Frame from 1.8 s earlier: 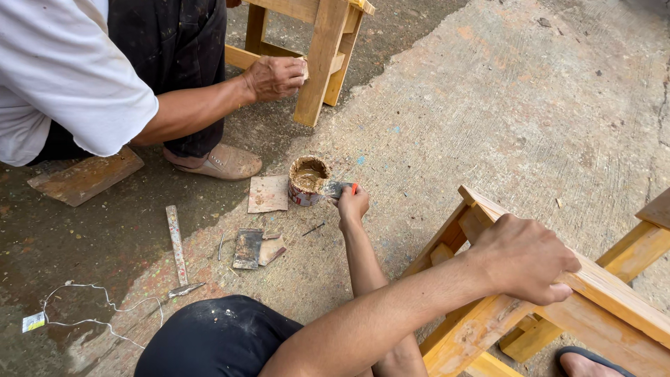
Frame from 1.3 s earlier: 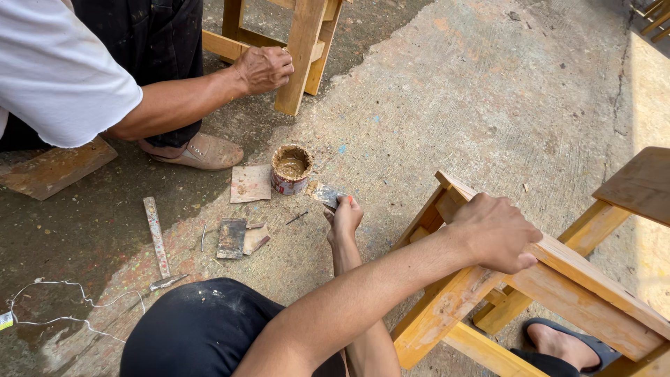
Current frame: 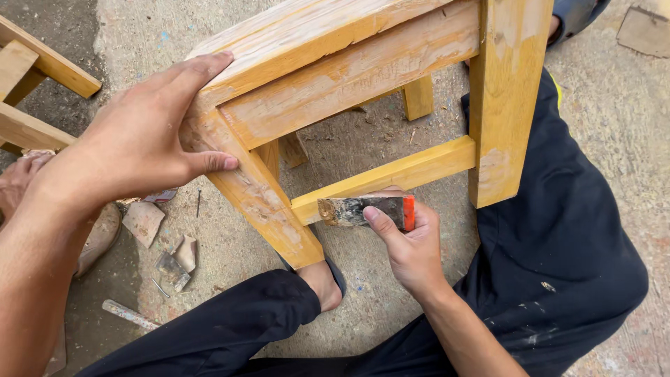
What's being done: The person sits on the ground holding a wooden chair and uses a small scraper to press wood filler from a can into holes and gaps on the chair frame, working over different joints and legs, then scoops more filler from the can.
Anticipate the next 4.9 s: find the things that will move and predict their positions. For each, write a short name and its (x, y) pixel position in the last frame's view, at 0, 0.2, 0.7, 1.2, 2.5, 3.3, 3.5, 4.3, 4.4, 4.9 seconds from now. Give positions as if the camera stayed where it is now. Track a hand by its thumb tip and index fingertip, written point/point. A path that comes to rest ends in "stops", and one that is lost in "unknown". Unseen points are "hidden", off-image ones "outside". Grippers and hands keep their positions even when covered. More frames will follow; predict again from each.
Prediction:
small yellow wooden chair: (351, 73) (365, 100) (385, 136) (383, 142) (388, 146) (395, 153) stops
metal scraper with orange grip: (366, 212) (340, 218) (314, 242) (328, 235) (314, 239) (324, 244) (305, 256) (322, 238) (325, 238) (318, 244)
left hand: (233, 167)/(224, 53) (234, 192)/(224, 78) (249, 222)/(236, 113) (251, 227)/(239, 117) (247, 229)/(237, 122) (250, 230)/(239, 127) (246, 231)/(238, 127) (254, 230)/(242, 127) (256, 230)/(243, 128) (247, 233)/(239, 129)
right hand: (367, 214)/(363, 205) (342, 220)/(338, 209) (313, 247)/(306, 223) (324, 240)/(318, 220) (310, 242)/(304, 219) (323, 246)/(314, 227) (303, 258)/(299, 234) (315, 236)/(308, 219) (317, 236)/(311, 219) (322, 247)/(310, 230)

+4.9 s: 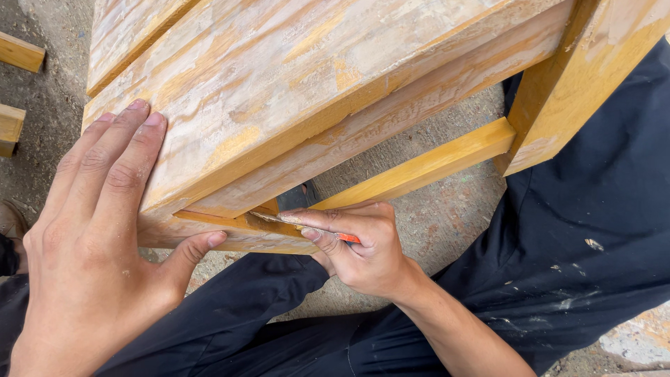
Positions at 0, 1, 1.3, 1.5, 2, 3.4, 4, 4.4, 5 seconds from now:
small yellow wooden chair: (382, 110) (371, 112) (363, 110) (364, 104) (355, 103) (376, 109) (388, 121) (400, 112) (389, 113)
metal scraper with orange grip: (306, 227) (324, 224) (316, 231) (308, 246) (316, 237) (304, 248) (321, 231) (333, 237) (325, 232)
left hand: (215, 235)/(155, 116) (211, 235)/(145, 116) (207, 239)/(138, 118) (206, 239)/(135, 118) (204, 235)/(133, 116) (214, 237)/(148, 113) (216, 238)/(157, 117) (223, 236)/(160, 115) (217, 240)/(155, 119)
right hand: (311, 229)/(293, 214) (325, 224)/(311, 210) (315, 236)/(303, 216) (307, 250)/(297, 225) (315, 241)/(307, 219) (305, 258)/(295, 233) (319, 233)/(309, 213) (330, 234)/(322, 216) (324, 235)/(311, 216)

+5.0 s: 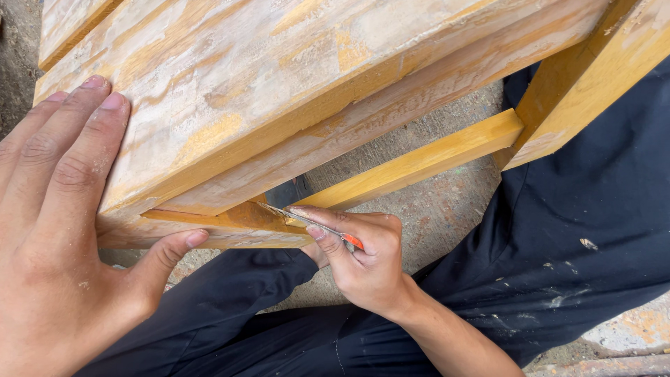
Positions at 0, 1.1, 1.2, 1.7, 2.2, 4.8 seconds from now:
small yellow wooden chair: (382, 99) (379, 91) (382, 82) (357, 24) outside hidden
metal scraper with orange grip: (312, 223) (306, 206) (306, 204) (375, 169) (454, 169) (382, 180)
left hand: (196, 232)/(118, 100) (215, 219)/(138, 85) (222, 213)/(148, 82) (248, 156)/(175, 34) (265, 78)/outside unknown
right hand: (310, 226)/(298, 206) (307, 211)/(295, 195) (306, 209)/(294, 191) (388, 168)/(374, 158) (472, 164)/(459, 159) (410, 186)/(414, 185)

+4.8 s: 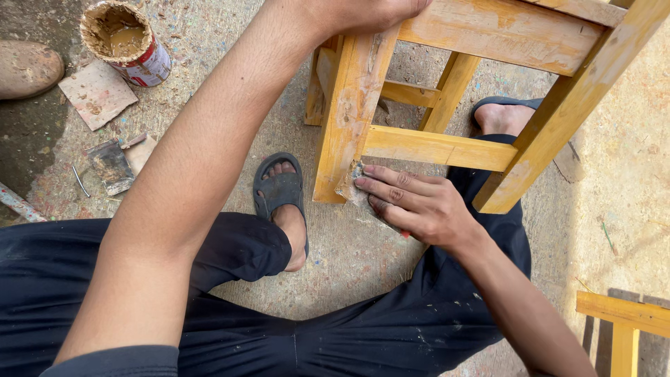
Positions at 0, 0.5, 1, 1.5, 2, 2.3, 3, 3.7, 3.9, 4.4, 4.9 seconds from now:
small yellow wooden chair: hidden hidden (522, 16) (517, 16) (515, 15) (511, 18) (514, 21) (510, 20) (509, 19) (509, 17) (517, 16)
metal scraper with orange grip: (366, 194) (359, 156) (372, 150) (378, 137) (383, 126) (367, 111) (375, 106) (384, 110) (369, 100) (374, 97) (388, 122)
right hand: (384, 208)/(391, 206) (384, 168)/(394, 166) (397, 165)/(412, 163) (405, 149)/(416, 148) (413, 142)/(424, 141) (401, 132)/(411, 126) (408, 126)/(426, 122) (412, 132)/(421, 128) (404, 125)/(409, 117) (405, 121)/(405, 115) (406, 133)/(386, 110)

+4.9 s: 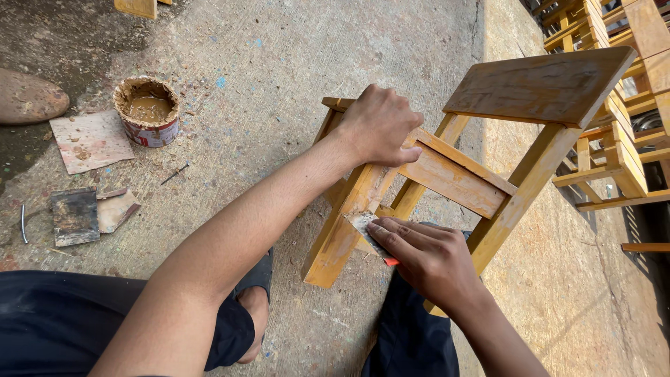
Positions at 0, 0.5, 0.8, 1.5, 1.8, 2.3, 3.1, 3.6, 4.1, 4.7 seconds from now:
small yellow wooden chair: (455, 181) (471, 179) (467, 176) (458, 168) (451, 163) (446, 159) (445, 161) (449, 163) (443, 158) (442, 162)
metal scraper with orange grip: (371, 236) (330, 197) (298, 220) (403, 274) (362, 277) (317, 256) (333, 254) (317, 268) (325, 274) (313, 278)
left hand: (417, 150)/(399, 130) (416, 134)/(411, 130) (414, 153)/(403, 142) (440, 132)/(412, 106) (431, 119)/(409, 102) (416, 108)/(399, 101) (413, 114)/(386, 102) (421, 117)/(400, 102) (414, 112)/(387, 102) (413, 115)/(386, 105)
right hand: (383, 247)/(371, 227) (354, 190)/(360, 197) (327, 205)/(335, 214) (404, 279)/(412, 280) (372, 285)/(374, 285) (335, 272)/(317, 264) (343, 277)/(340, 258) (324, 293)/(316, 260) (345, 301)/(329, 265) (325, 300)/(317, 266)

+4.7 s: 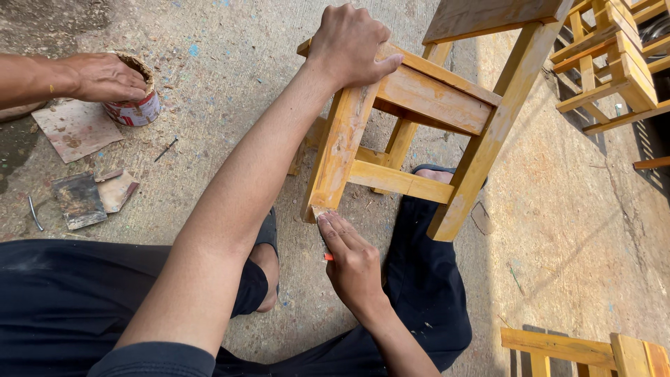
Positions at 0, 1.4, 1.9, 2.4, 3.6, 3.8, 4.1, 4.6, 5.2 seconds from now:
metal scraper with orange grip: (322, 228) (343, 207) (343, 211) (344, 204) (331, 200) (334, 202) (330, 201) (338, 178) (349, 172)
right hand: (337, 247)/(324, 216) (368, 223)/(349, 219) (370, 229)/(351, 222) (371, 223)/(353, 215) (358, 217)/(341, 211) (363, 219)/(344, 211) (356, 220)/(337, 213) (362, 198)/(343, 190) (371, 188)/(352, 182)

